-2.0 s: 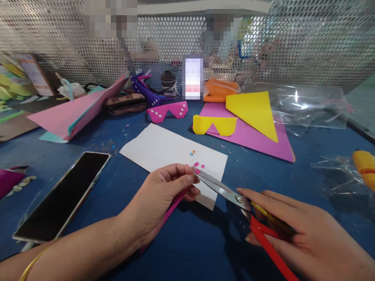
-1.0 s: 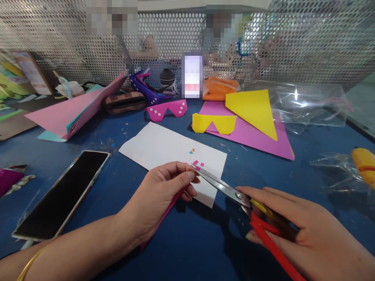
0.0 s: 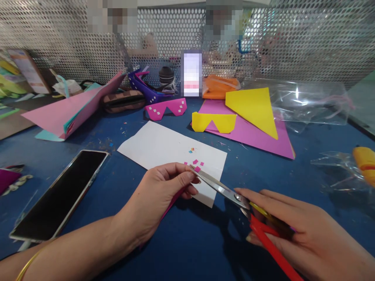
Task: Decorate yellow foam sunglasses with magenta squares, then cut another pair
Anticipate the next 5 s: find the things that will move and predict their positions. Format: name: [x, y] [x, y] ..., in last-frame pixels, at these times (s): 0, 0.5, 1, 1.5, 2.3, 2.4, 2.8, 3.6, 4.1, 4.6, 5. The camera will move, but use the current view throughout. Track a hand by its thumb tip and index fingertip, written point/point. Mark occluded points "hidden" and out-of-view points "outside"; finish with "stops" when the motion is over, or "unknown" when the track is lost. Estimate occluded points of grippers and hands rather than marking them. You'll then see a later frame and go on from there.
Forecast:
scissors with red and yellow handles: [246, 205] [245, 204] [251, 198] [248, 201] [246, 203] [246, 202] [246, 203] [246, 204] [247, 200] [248, 198] [246, 202]
right hand: [248, 226]/[229, 192] [244, 224]/[228, 194] [249, 222]/[235, 187] [249, 224]/[231, 187] [248, 221]/[232, 191] [248, 222]/[233, 190] [248, 223]/[232, 190] [246, 228]/[230, 192] [245, 222]/[231, 190] [250, 224]/[232, 186] [251, 222]/[233, 186]

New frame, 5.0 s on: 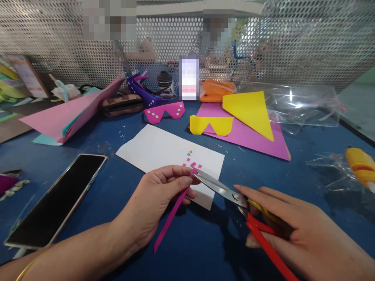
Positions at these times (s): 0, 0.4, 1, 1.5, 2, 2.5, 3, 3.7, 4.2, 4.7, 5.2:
thin magenta foam strip: [172, 212] [171, 213] [169, 208] [169, 209] [169, 207] [169, 206] [172, 205] stops
left hand: [196, 177]/[196, 175] [194, 177]/[194, 176] [196, 176]/[197, 179] [196, 177]/[197, 181] [197, 175]/[197, 180] [197, 174]/[196, 179] [194, 173]/[195, 169] [196, 177]/[196, 172] [199, 176]/[199, 181] [198, 176]/[197, 182] [197, 177]/[197, 183]
right hand: [249, 225]/[231, 188] [247, 225]/[230, 190] [245, 226]/[230, 193] [243, 228]/[230, 195] [244, 228]/[230, 195] [244, 222]/[234, 189] [247, 225]/[232, 189] [246, 226]/[230, 194] stops

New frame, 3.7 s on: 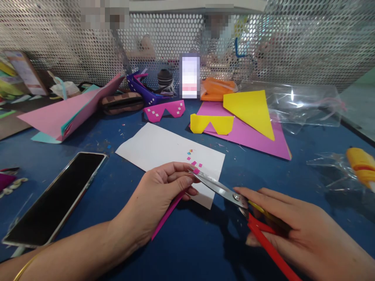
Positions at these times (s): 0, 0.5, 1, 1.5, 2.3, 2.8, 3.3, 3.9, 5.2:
scissors with red and yellow handles: [245, 205] [245, 204] [244, 205] [245, 205] [244, 206] [245, 201] [252, 178] [250, 169] [254, 174]
thin magenta foam strip: [172, 207] [171, 206] [173, 204] [172, 205] [173, 205] [171, 204] [152, 173] [133, 163] [138, 151]
yellow foam sunglasses: [212, 123] [212, 123] [212, 123] [212, 123] [212, 123] [212, 123] [212, 123] [212, 123] [211, 113]
left hand: [197, 176]/[197, 171] [199, 175]/[200, 180] [198, 174]/[198, 181] [198, 175]/[197, 182] [200, 176]/[201, 182] [198, 172]/[198, 180] [166, 148]/[170, 143] [165, 141]/[169, 140] [207, 110]/[203, 106]
right hand: [246, 225]/[230, 193] [246, 226]/[231, 195] [250, 228]/[229, 195] [248, 228]/[230, 193] [245, 228]/[227, 193] [246, 221]/[232, 191] [254, 189]/[246, 164] [251, 177]/[249, 160] [262, 181]/[258, 168]

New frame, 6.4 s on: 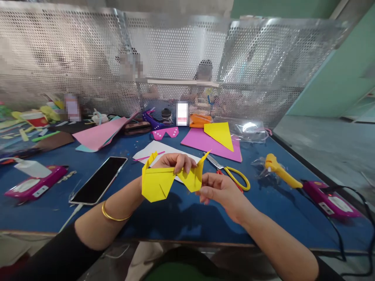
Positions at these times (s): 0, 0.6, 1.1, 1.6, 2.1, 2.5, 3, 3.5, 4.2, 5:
yellow foam sunglasses: [173, 176] [194, 156] [185, 185] [187, 188] [190, 188] [196, 187] [172, 176] stops
yellow hot glue gun: [280, 170] [280, 170] [275, 165] [280, 167] [304, 175] [251, 203] [231, 166] [223, 172] [211, 178] [212, 179]
left hand: [180, 173]/[173, 174] [193, 169]/[195, 167] [180, 185]/[185, 181] [180, 186]/[186, 187] [187, 184]/[188, 179] [201, 185]/[200, 189] [180, 161]/[180, 161] [178, 163]/[178, 165] [180, 165]/[182, 166] [181, 164]/[182, 166]
right hand: [195, 188]/[195, 188] [199, 182]/[195, 195] [282, 174]/[278, 165] [272, 172]/[278, 172] [285, 181]/[281, 177] [240, 211]/[235, 197] [215, 178]/[208, 170] [207, 180]/[200, 171] [198, 177]/[199, 176] [197, 179]/[200, 178]

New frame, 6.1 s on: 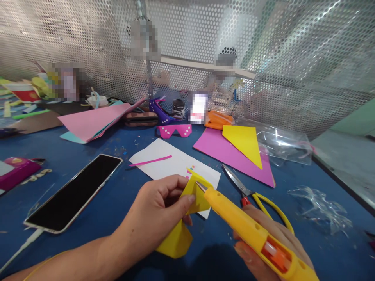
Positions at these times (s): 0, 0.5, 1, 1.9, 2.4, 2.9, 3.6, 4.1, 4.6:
yellow foam sunglasses: [185, 213] [185, 214] [185, 213] [185, 213] [185, 214] [185, 214] [185, 216] [181, 213] [155, 191]
yellow hot glue gun: [255, 235] [256, 236] [255, 238] [255, 240] [267, 240] [265, 240] [282, 248] [302, 187] [329, 194]
left hand: [199, 198]/[201, 196] [199, 197]/[202, 194] [198, 195]/[201, 192] [198, 197]/[202, 194] [197, 199]/[201, 195] [197, 199]/[201, 196] [198, 197]/[198, 197] [198, 191]/[192, 187] [170, 170]/[168, 157]
right hand: [243, 246]/[238, 231] [241, 245]/[239, 230] [242, 246]/[237, 231] [241, 247]/[239, 236] [245, 247]/[240, 225] [248, 249]/[238, 224] [259, 265]/[249, 233] [286, 195]/[272, 186] [328, 199]/[323, 198]

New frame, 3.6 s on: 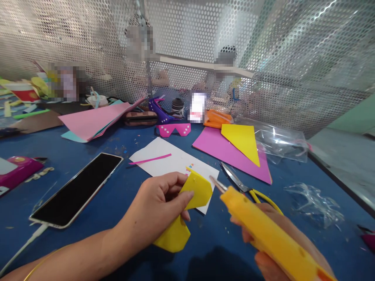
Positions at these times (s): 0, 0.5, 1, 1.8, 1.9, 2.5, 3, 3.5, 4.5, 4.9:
yellow foam sunglasses: [183, 210] [180, 207] [155, 187] [165, 195] [164, 196] [167, 198] [172, 174] [170, 190] [185, 209] [185, 209]
yellow hot glue gun: [273, 237] [294, 182] [322, 189] [328, 202] stops
left hand: [196, 192]/[197, 192] [196, 186]/[191, 183] [170, 167]/[167, 155] [182, 176]/[179, 168] [181, 177]/[180, 169] [183, 176]/[183, 170] [186, 157]/[181, 152] [185, 167]/[185, 165] [200, 192]/[201, 195] [200, 193]/[200, 197]
right hand: [252, 252]/[243, 225] [279, 189]/[267, 182] [321, 194]/[317, 193] [202, 177]/[202, 176] [199, 174]/[201, 172] [197, 176]/[199, 173] [203, 175]/[200, 176] [204, 176]/[202, 178] [205, 180]/[206, 186] [204, 181]/[207, 186]

